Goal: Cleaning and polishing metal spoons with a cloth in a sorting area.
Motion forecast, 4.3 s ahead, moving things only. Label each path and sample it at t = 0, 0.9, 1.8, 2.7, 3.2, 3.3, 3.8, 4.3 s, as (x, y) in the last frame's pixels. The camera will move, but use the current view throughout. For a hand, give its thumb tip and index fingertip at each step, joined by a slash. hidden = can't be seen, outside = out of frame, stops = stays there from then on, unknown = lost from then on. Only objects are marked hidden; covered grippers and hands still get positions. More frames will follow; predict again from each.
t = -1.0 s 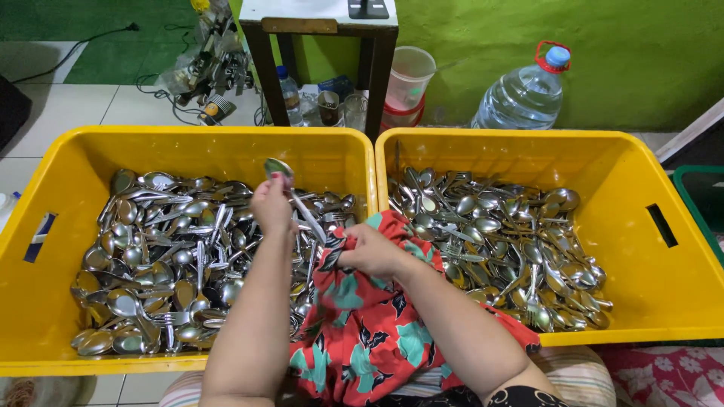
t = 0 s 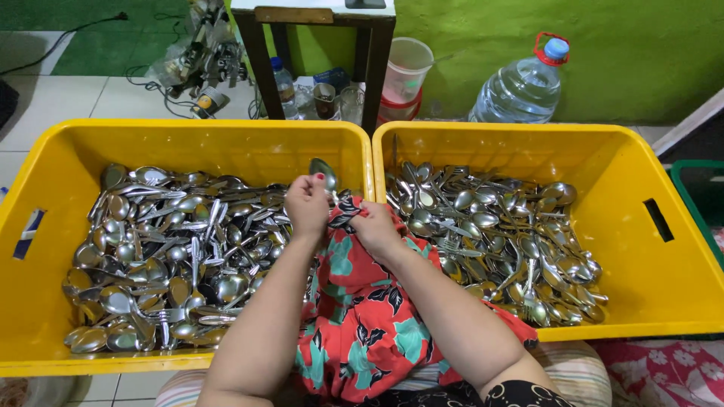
red floral cloth: (368, 305) (365, 303) (361, 288) (366, 286) (364, 286) (366, 285) (367, 285) (367, 292)
metal spoon: hidden hidden hidden hidden hidden hidden (317, 213) (344, 184)
left hand: (319, 175)/(324, 187) (298, 167)/(315, 183) (311, 265)/(305, 250) (306, 258)/(304, 260) (298, 268)/(292, 252) (302, 263)/(295, 249) (317, 214)/(310, 204) (338, 188)/(349, 181)
right hand: (345, 218)/(343, 216) (347, 219)/(349, 215) (358, 203)/(370, 190) (367, 191)/(378, 179) (379, 192)/(390, 176) (396, 186)/(405, 172) (400, 183)/(409, 166) (351, 210)/(367, 185)

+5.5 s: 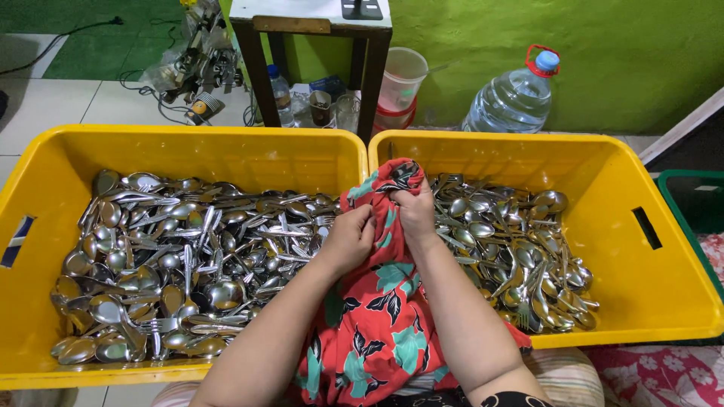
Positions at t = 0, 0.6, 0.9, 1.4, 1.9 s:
metal spoon: hidden hidden hidden (385, 166) (427, 168)
left hand: (373, 220)/(373, 228) (368, 213)/(373, 220) (373, 221)/(378, 227) (366, 210)/(372, 216) (384, 225)/(382, 207)
right hand: (386, 195)/(394, 168) (389, 188)/(396, 172) (394, 183)/(401, 166) (393, 189)/(388, 180) (419, 180)/(418, 172)

